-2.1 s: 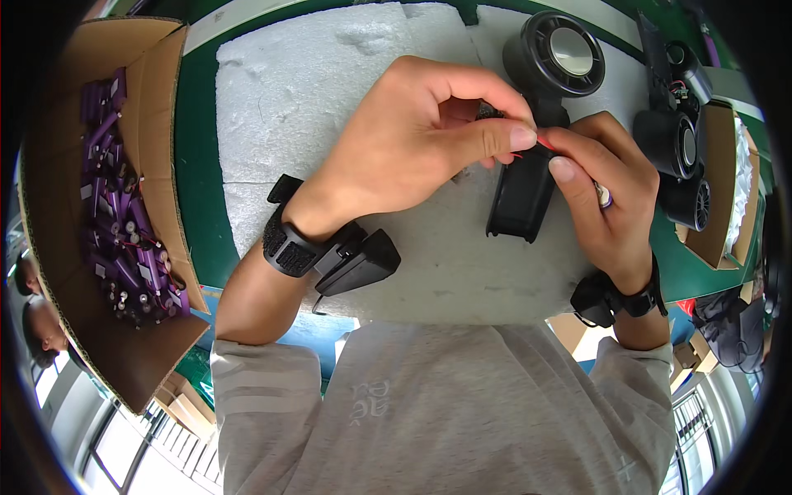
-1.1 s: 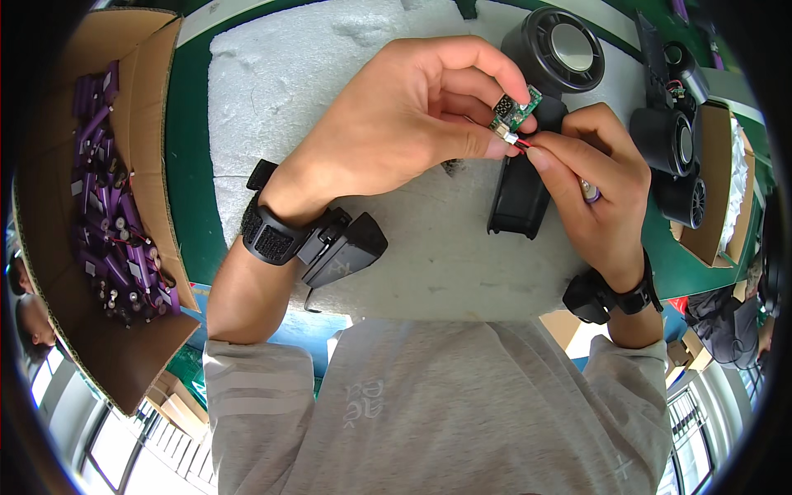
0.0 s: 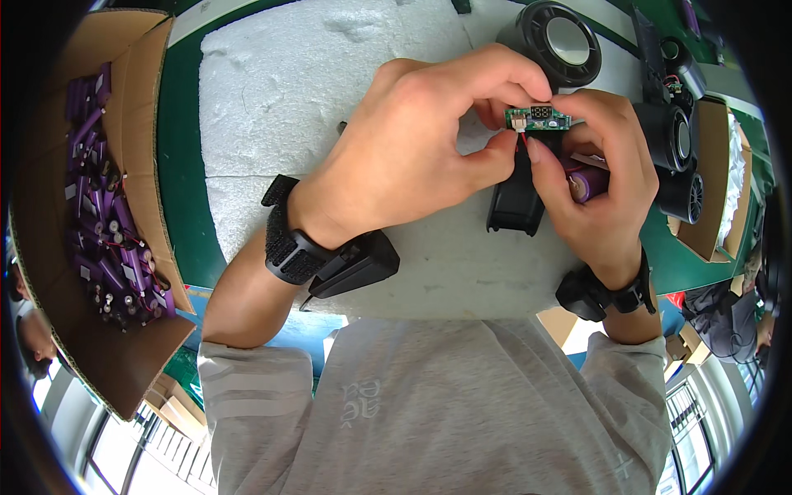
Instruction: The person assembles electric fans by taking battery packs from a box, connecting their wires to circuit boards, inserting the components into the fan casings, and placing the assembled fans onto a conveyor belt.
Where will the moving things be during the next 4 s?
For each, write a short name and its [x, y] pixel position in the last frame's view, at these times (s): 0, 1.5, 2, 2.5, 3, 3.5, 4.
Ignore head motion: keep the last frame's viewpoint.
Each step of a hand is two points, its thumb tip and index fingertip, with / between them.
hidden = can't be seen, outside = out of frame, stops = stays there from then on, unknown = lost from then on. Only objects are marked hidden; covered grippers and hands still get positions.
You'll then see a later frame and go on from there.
purple battery pack: [587, 183] [589, 167] [602, 163] [597, 164] [592, 161] [593, 166] [599, 166]
left hand: [491, 131]/[536, 96] [497, 128]/[528, 117] [504, 138]/[539, 95] [502, 143]/[533, 101] [507, 136]/[526, 96] [501, 137]/[522, 97] [515, 135]/[555, 121]
right hand: [543, 135]/[559, 94] [545, 132]/[552, 95] [555, 122]/[564, 94] [551, 130]/[557, 105] [540, 125]/[548, 102] [546, 127]/[555, 105] [548, 128]/[567, 125]

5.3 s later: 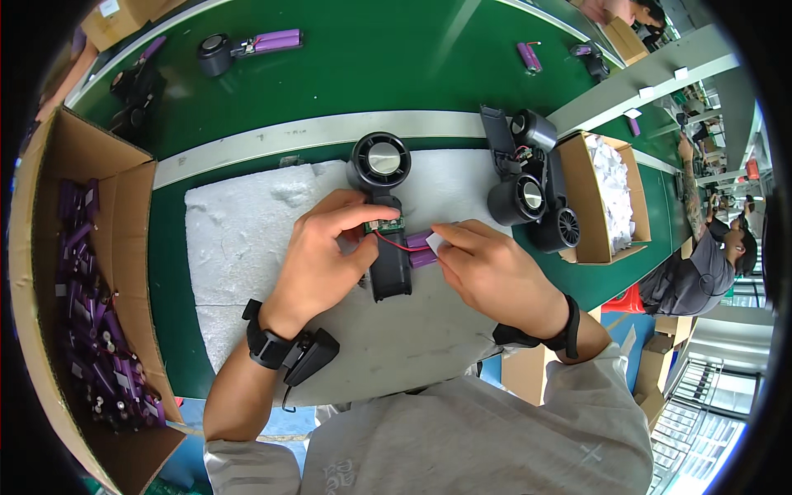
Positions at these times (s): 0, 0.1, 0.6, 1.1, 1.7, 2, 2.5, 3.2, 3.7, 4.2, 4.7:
black handheld fan casing: [385, 213] [384, 213] [386, 207] [392, 199] [404, 198] [405, 195] [398, 200] [395, 202] [398, 199] [402, 196] [407, 186]
purple battery pack: [426, 249] [425, 248] [426, 247] [428, 246] [438, 245] [442, 241] [448, 275] [449, 284] [412, 271] [413, 265] [418, 256]
right hand: [448, 262]/[449, 256] [447, 263]/[450, 258] [448, 256]/[454, 251] [452, 252]/[456, 245] [518, 106]/[523, 72] [438, 259]/[420, 219] [445, 283]/[419, 239] [452, 316]/[411, 242] [412, 295]/[392, 243] [408, 298]/[394, 253] [407, 292]/[400, 265]

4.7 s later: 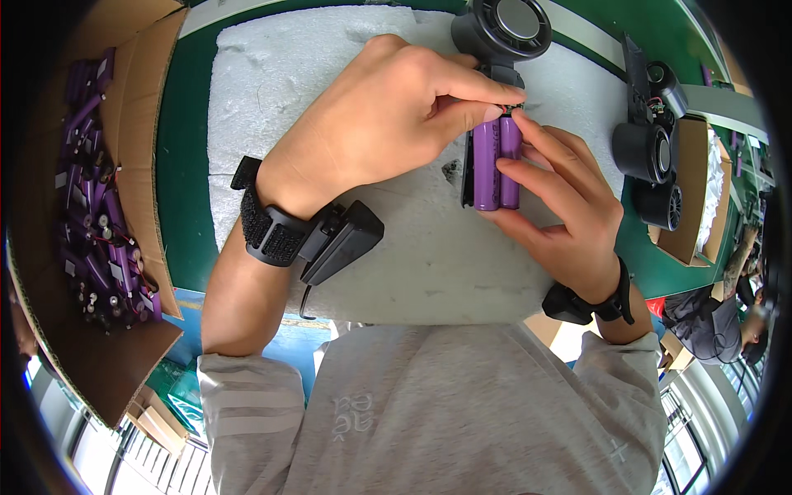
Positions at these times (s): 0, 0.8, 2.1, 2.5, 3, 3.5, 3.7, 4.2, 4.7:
black handheld fan casing: [500, 84] [492, 91] outside outside outside outside outside hidden hidden
purple battery pack: [496, 163] [487, 155] outside outside outside outside outside hidden hidden
black handheld fan casing: hidden hidden hidden outside [560, 187] [517, 137] [528, 121] stops
purple battery pack: hidden hidden hidden hidden hidden [157, 47] outside [554, 174] [543, 175]
small green circuit board: hidden hidden hidden hidden [511, 173] [483, 138] [501, 146] [475, 142] [490, 140]
left hand: [473, 108]/[509, 92] [479, 147]/[505, 92] [461, 54]/[462, 16] outside [131, 58]/[116, 53] [110, 39]/[123, 17] outside [486, 181]/[494, 132] [482, 168]/[495, 133]
right hand: [495, 204]/[505, 167] [482, 195]/[507, 119] outside outside [543, 167]/[516, 128] [539, 157]/[502, 123] [560, 167]/[605, 113] [519, 163]/[543, 137] [504, 157]/[524, 137]

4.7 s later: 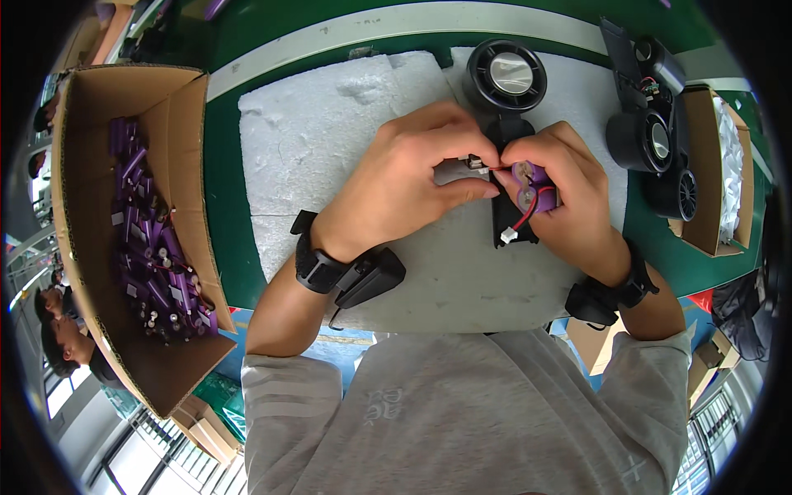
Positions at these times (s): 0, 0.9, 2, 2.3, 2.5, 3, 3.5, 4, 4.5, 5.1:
purple battery pack: [535, 188] [534, 195] hidden hidden hidden hidden hidden [553, 172] stops
small green circuit board: [476, 165] [483, 166] [473, 151] [477, 148] [475, 146] [483, 136] [492, 140] [508, 149] stops
left hand: [479, 190]/[482, 156] [483, 192]/[500, 177] [493, 178]/[498, 157] [487, 175]/[503, 150] [478, 177]/[496, 138] [477, 172]/[488, 128] [480, 172]/[499, 128] [476, 168]/[506, 134] [481, 161]/[506, 138] [490, 170]/[506, 132]
right hand: [500, 176]/[505, 156] [513, 183]/[506, 162] [520, 170]/[516, 152] [517, 164]/[513, 150] [512, 173]/[508, 159] [514, 167]/[512, 155] [514, 174]/[516, 163] [513, 165]/[523, 129] [515, 162]/[519, 125] [516, 159]/[519, 131]

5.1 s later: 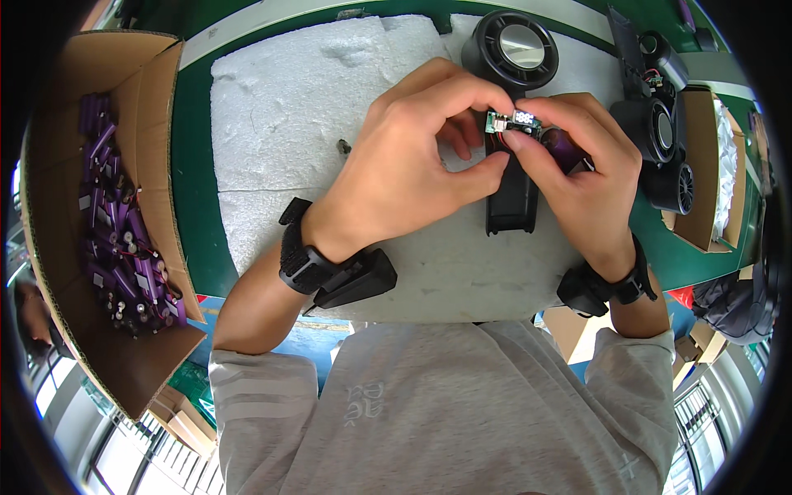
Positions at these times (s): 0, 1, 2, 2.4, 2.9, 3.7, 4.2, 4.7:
black handheld fan casing: [511, 114] [514, 116] [516, 116] [518, 118] [516, 117] [478, 97] stops
purple battery pack: [561, 148] [570, 154] [568, 158] [573, 154] [579, 149] [529, 134] stops
small green circuit board: [512, 123] [513, 133] [516, 131] [520, 133] [504, 125] [477, 113] [481, 113] [485, 109]
left hand: [486, 144]/[508, 103] [494, 159]/[508, 108] [494, 155]/[495, 115] [500, 156]/[500, 115] [498, 147]/[532, 128] [443, 129]/[487, 100] [450, 127]/[491, 98] [450, 128]/[493, 100]
right hand: [515, 134]/[522, 103] [528, 144]/[526, 118] [533, 138]/[535, 115] [542, 142]/[542, 116] [534, 134]/[551, 116] [544, 162]/[557, 151] [546, 182]/[548, 172] [550, 158]/[554, 151]

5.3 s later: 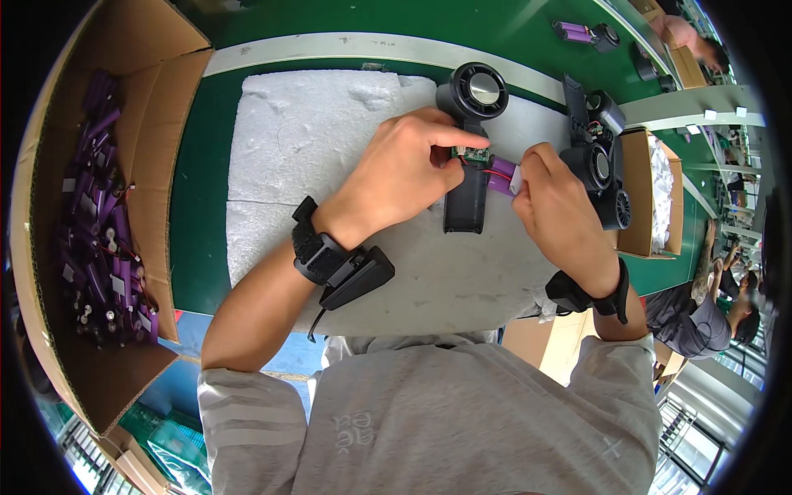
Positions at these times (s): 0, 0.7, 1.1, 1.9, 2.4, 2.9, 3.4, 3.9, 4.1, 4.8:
purple battery pack: [506, 177] [504, 176] [511, 180] [509, 180] [513, 178] [511, 228] [508, 231] [476, 214] [474, 209] [470, 204]
white adhesive backing paper: [516, 179] [517, 181] [517, 182] [563, 96] [586, 45] [596, 78] [596, 78] [596, 78] [596, 78] hidden
left hand: [450, 165]/[480, 146] [449, 164]/[484, 141] [454, 163]/[484, 144] [454, 163]/[486, 142] [452, 162]/[480, 140] [442, 177]/[476, 151] [455, 180]/[477, 147] [456, 174]/[485, 149] [453, 173]/[484, 148] [455, 198]/[482, 154]
right hand: [527, 188]/[530, 174] [524, 190]/[525, 182] [537, 188]/[538, 179] [533, 191]/[533, 182] [585, 95]/[598, 73] [506, 241]/[483, 174] [514, 280]/[484, 189] [483, 254]/[480, 192] [478, 248]/[475, 188] [475, 252]/[474, 203]

